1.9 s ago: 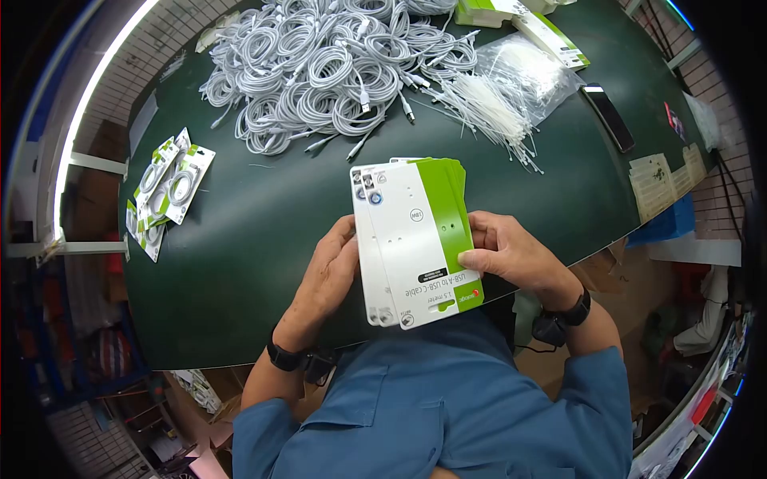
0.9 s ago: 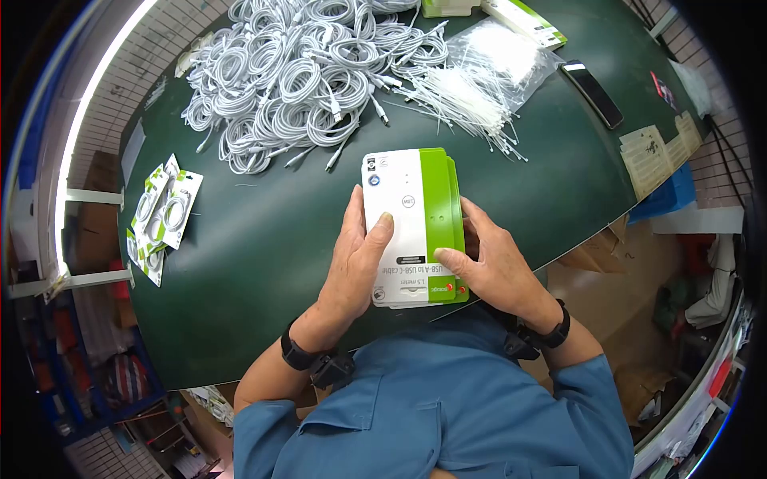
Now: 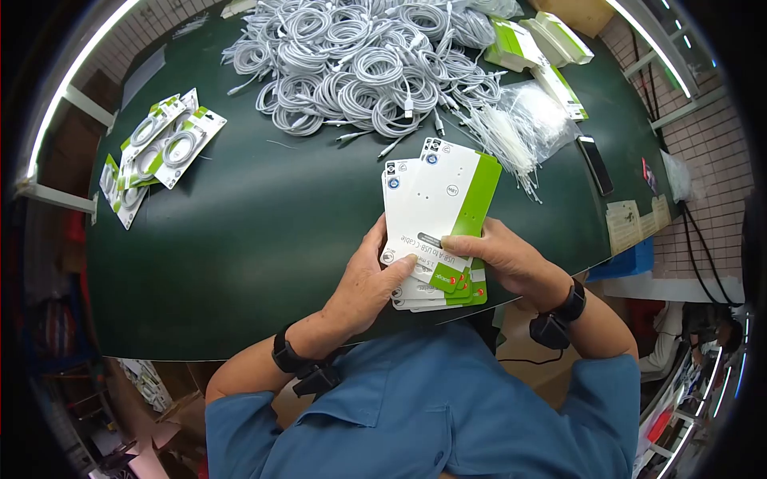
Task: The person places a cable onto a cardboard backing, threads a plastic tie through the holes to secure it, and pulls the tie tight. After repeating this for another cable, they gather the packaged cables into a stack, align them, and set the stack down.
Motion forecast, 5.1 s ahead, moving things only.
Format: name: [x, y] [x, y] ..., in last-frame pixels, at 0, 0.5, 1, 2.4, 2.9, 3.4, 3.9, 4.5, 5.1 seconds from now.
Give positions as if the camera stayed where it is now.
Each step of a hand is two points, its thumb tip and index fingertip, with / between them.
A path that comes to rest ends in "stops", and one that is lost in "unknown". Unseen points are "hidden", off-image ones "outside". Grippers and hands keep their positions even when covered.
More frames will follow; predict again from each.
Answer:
stack of green and white backing cards: [439, 223] [413, 186] [430, 188] [427, 184] [422, 182] [422, 184] [421, 181] [456, 140] [424, 190]
left hand: [415, 259]/[402, 212] [402, 234]/[361, 174] [414, 216]/[351, 138] [367, 176]/[361, 144] [373, 176]/[365, 148] [408, 230]/[348, 139] [392, 229]/[362, 148] [375, 147]/[374, 132] [387, 192]/[384, 180]
right hand: [447, 243]/[432, 223] [443, 242]/[446, 159] [450, 229]/[432, 159] [451, 230]/[455, 160] [466, 222]/[450, 171] [444, 239]/[476, 152] [446, 232]/[482, 146] [520, 183]/[526, 92] [485, 206]/[483, 144]

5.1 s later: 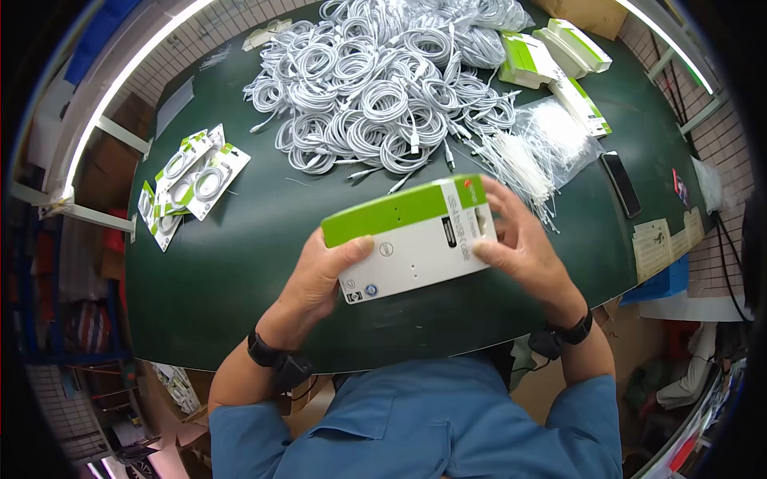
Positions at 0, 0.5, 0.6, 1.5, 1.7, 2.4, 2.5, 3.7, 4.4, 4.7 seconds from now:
stack of green and white backing cards: [410, 237] [417, 229] [417, 213] [410, 170] [408, 175] [406, 166] [406, 166] [409, 160] stops
coiled white USB cable: hidden hidden hidden hidden hidden hidden hidden [353, 56] [496, 297] [554, 346]
left hand: [373, 241]/[381, 223] [390, 212]/[395, 216] [385, 197]/[390, 201] [381, 151]/[379, 173] [384, 164]/[368, 171] [380, 148]/[374, 158] [377, 147]/[371, 159] [349, 35]/[358, 53] [503, 228]/[483, 236] [579, 308]/[573, 301]
right hand: [475, 250]/[483, 180] [468, 226]/[475, 198] [464, 214]/[468, 189] [445, 167]/[447, 156] [439, 172]/[443, 154] [432, 162]/[438, 145] [434, 160]/[446, 141] [484, 141]/[477, 130] [532, 291]/[505, 271] [567, 366]/[557, 355]

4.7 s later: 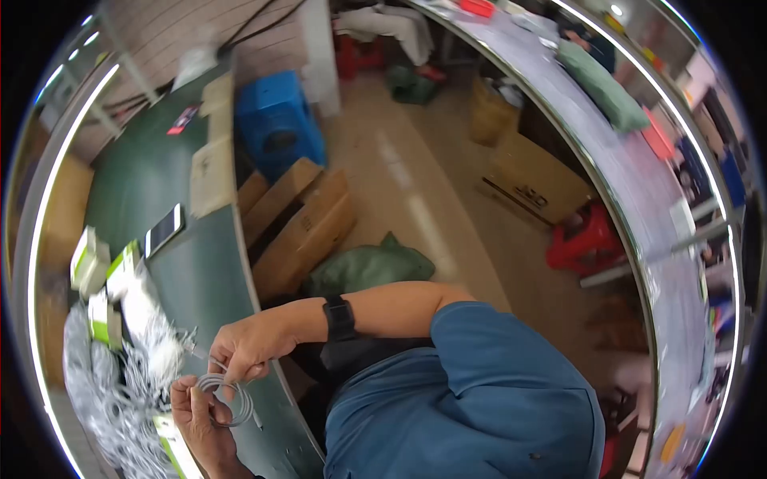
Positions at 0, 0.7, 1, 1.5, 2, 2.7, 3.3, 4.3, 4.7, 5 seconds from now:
coiled white USB cable: [224, 400] [280, 299] [280, 303] [269, 310] [164, 292] [156, 449] [192, 471] [202, 469] [223, 475] [209, 475]
left hand: [190, 385]/[193, 382] [260, 260]/[258, 266] [265, 263]/[266, 267] [251, 270]/[249, 263] [143, 354]/[100, 335] [166, 475]/[159, 459] outside/[175, 468] [189, 472]/[188, 465] [218, 471]/[209, 469] outside/[194, 477]
right hand: [229, 392]/[229, 395] [274, 285]/[281, 299] [270, 291]/[280, 309] [265, 299]/[278, 309] [176, 261]/[188, 289] [143, 431]/[158, 443] [172, 454]/[187, 463] [183, 450]/[199, 462] [206, 466]/[223, 465] [189, 457]/[209, 466]

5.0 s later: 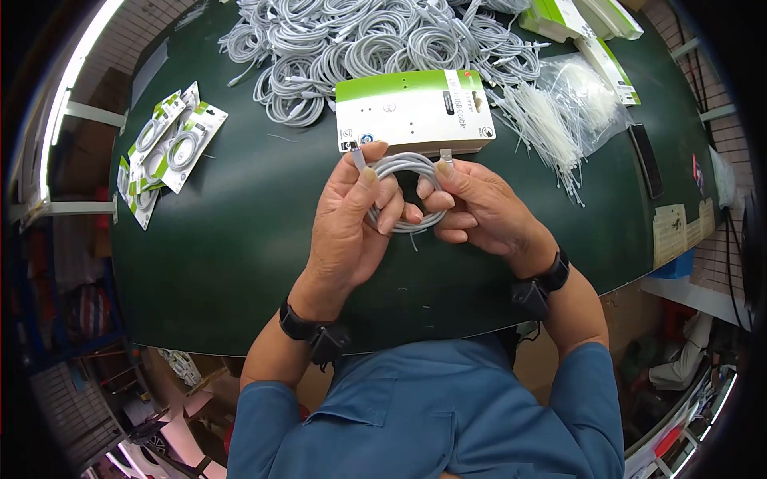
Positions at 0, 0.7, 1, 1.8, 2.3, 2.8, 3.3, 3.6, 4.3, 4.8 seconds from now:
coiled white USB cable: [405, 193] [402, 224] [403, 222] [433, 150] [430, 203] [453, 221] [459, 212] [469, 196] [530, 109] [574, 97]
single green and white backing card: [413, 110] [413, 110] [413, 110] [413, 110] [413, 110] [413, 110] [413, 110] [413, 110] [426, 105] [426, 90]
left hand: [366, 165]/[387, 143] [409, 209]/[414, 189] [407, 203]/[415, 198] [474, 230]/[498, 148] [446, 242]/[460, 234] [462, 260]/[475, 247] [451, 259]/[471, 255] [455, 254]/[476, 252] [426, 161]/[427, 63] [404, 99]/[425, 80]
right hand: [442, 158]/[421, 193] [425, 201]/[423, 237] [421, 213]/[430, 236] [483, 146]/[452, 175] [465, 208]/[438, 165] [456, 279]/[454, 235] [483, 262]/[480, 234] [493, 249]/[499, 228] [535, 149]/[537, 131] [574, 138]/[587, 121]

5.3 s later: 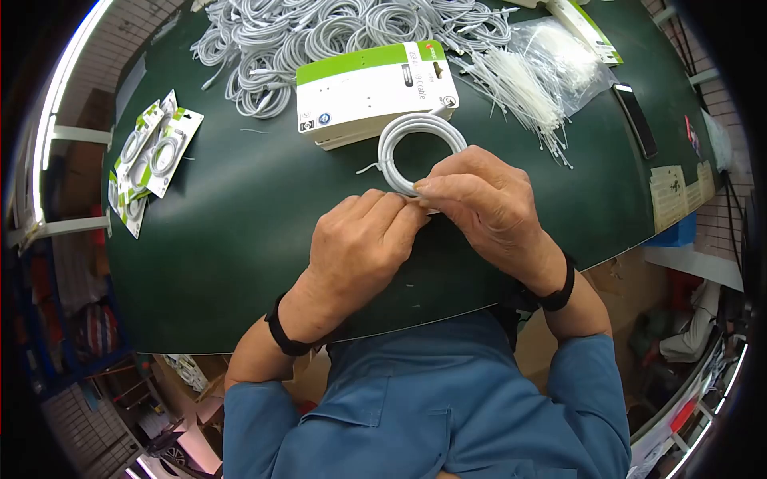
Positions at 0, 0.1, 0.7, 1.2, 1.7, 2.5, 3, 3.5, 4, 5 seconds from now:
coiled white USB cable: [422, 154] [425, 147] [401, 175] [394, 201] [381, 196] [375, 194] [359, 193] [363, 191] [366, 187] [324, 177]
single green and white backing card: [401, 208] [407, 200] [372, 232] [389, 213] [379, 204] [376, 205] [360, 201] [365, 203] [368, 198] [343, 185]
left hand: [409, 218]/[417, 206] [410, 213]/[418, 203] [367, 214]/[407, 219] [398, 240]/[412, 217] [377, 206]/[395, 210] [369, 196]/[384, 205] [352, 200]/[365, 196] [358, 193]/[368, 189] [363, 193]/[373, 189] [318, 190]/[309, 172]
right hand: [430, 198]/[426, 183] [429, 190]/[429, 175] [415, 222]/[407, 211] [412, 239]/[405, 225] [400, 241]/[391, 225] [391, 243]/[384, 223] [375, 240]/[367, 223] [389, 227]/[375, 215] [387, 225]/[376, 214] [489, 115]/[488, 104]

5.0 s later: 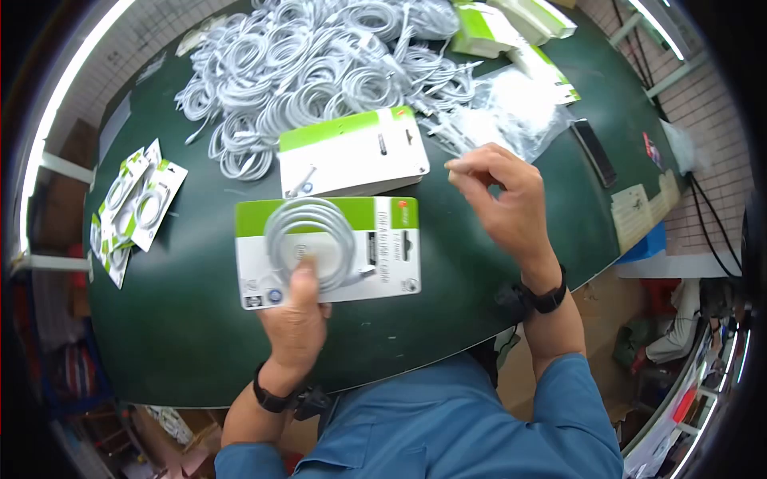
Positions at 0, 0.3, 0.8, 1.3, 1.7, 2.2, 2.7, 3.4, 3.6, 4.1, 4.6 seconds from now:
coiled white USB cable: [310, 244] [302, 214] [316, 223] [317, 228] [333, 240] [384, 300] [380, 285] [446, 344] [471, 368] [485, 395] [487, 396]
single green and white backing card: [328, 251] [326, 219] [334, 229] [334, 228] [341, 235] [376, 283] [375, 276] [412, 336] [426, 358] [429, 378] [430, 381]
white plastic zip tie: hidden hidden hidden hidden hidden [479, 163] [500, 160] [454, 205] [461, 225] [459, 319] [430, 331]
left hand: [307, 257]/[296, 239] [299, 223]/[288, 207] [315, 232]/[300, 216] [313, 237]/[297, 218] [329, 253]/[318, 231] [376, 311]/[366, 289] [366, 309]/[359, 274] [391, 341]/[408, 312] [396, 356]/[417, 335] [403, 373]/[422, 354] [397, 375]/[426, 358]
right hand: [456, 180]/[455, 171] [480, 168]/[482, 162] [465, 149]/[467, 150] [489, 137]/[490, 132] [494, 124]/[497, 125] [476, 135]/[477, 116] [486, 128]/[486, 122] [454, 196]/[440, 184] [471, 248]/[448, 223] [453, 341]/[452, 319] [424, 346]/[412, 328]

